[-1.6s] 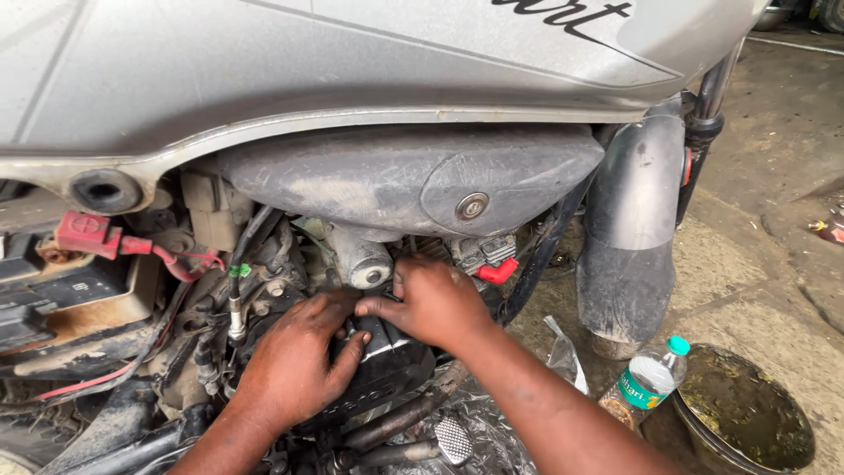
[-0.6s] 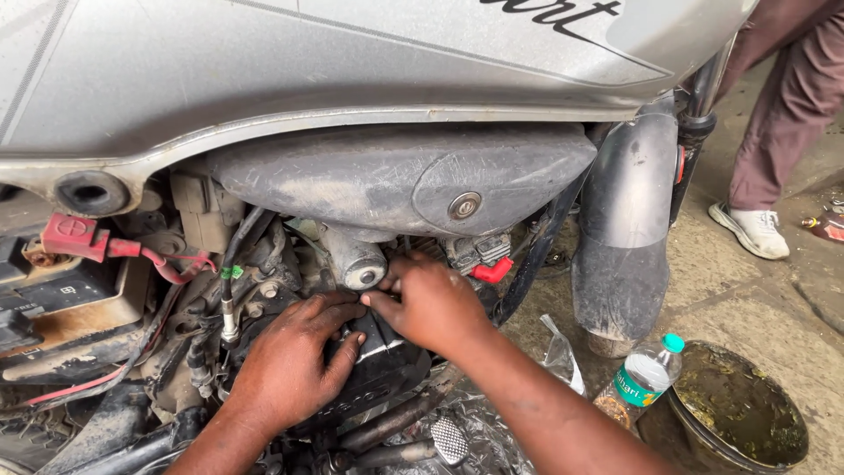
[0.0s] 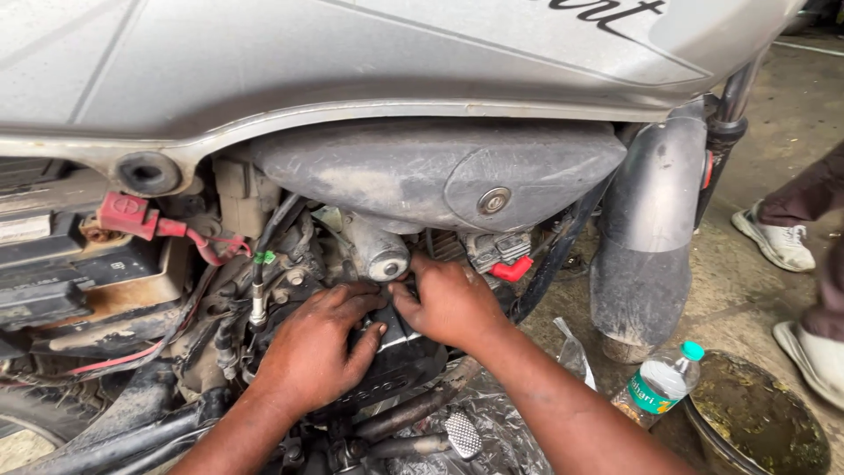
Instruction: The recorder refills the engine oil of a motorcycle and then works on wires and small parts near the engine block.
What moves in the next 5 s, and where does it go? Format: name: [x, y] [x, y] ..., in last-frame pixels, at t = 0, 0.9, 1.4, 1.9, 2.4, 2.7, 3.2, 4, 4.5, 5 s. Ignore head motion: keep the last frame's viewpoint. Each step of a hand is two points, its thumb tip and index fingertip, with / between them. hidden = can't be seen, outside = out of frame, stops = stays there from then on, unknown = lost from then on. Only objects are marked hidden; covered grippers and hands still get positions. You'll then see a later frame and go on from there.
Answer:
left hand: [378, 328]/[379, 298] [383, 326]/[380, 295] [382, 325]/[383, 296] [381, 326]/[383, 296] [380, 327]/[380, 297] [378, 326]/[381, 293] [379, 327]/[381, 296] [377, 325]/[380, 285] [379, 320]/[377, 282] [380, 303]/[373, 279]
right hand: [393, 292]/[409, 272] [395, 298]/[431, 277] [396, 281]/[432, 296] [394, 286]/[420, 300] [395, 288]/[429, 288] [393, 286]/[426, 301] [399, 281]/[423, 299] stops

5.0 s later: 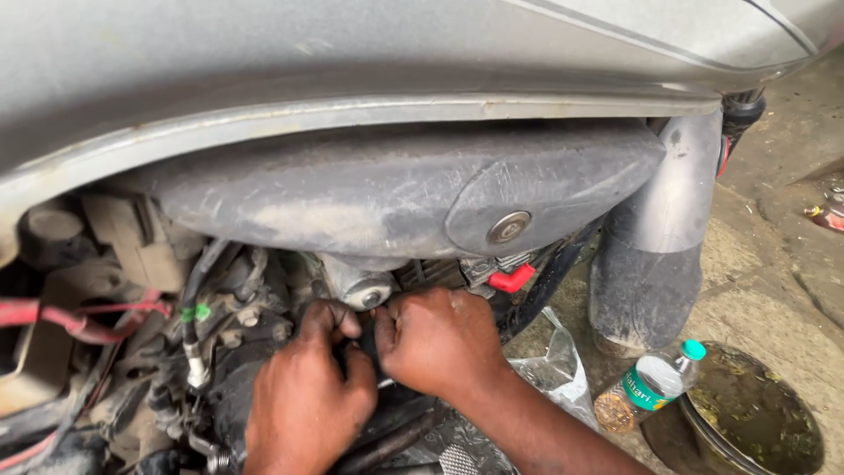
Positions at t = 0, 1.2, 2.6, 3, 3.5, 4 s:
left hand: [357, 348]/[348, 317] [363, 356]/[372, 342] [176, 437]/[153, 428] [189, 427]/[154, 429] stops
right hand: [382, 315]/[404, 334] [373, 322]/[405, 336] [173, 411]/[184, 371] [150, 404]/[174, 374] [148, 396]/[169, 372] [162, 388]/[181, 364]

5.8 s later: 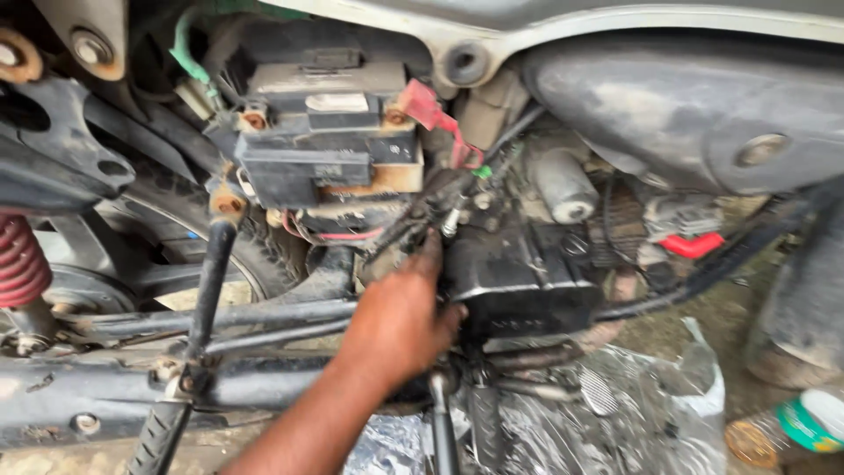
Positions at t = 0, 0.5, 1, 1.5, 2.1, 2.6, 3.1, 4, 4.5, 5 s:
metal kick-start lever: [442, 420] [489, 367] [529, 322] [533, 338] stops
small silver spanner: hidden hidden hidden [438, 390] [457, 423] [449, 382] [441, 379] [430, 396] [423, 398] [417, 400]
left hand: [448, 311]/[426, 230] [409, 386]/[442, 377] [495, 349]/[493, 331] [418, 385]/[423, 372] [425, 381]/[428, 366] [433, 371]/[429, 361] [428, 368]/[428, 361] [423, 371]/[422, 377] stops

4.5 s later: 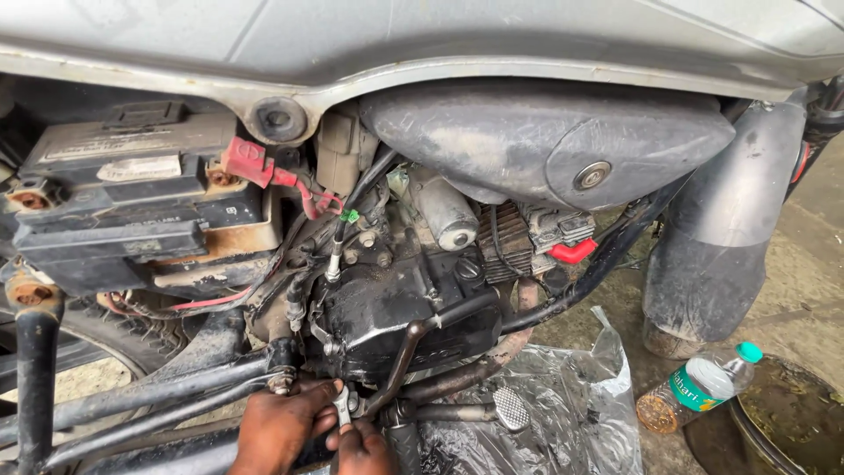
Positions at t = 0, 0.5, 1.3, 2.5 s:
small silver spanner: [343, 411] [341, 413] [348, 410] [383, 361]
left hand: [333, 386]/[332, 392] [332, 388]/[331, 392] [334, 386]/[331, 404] [358, 297]/[336, 283]

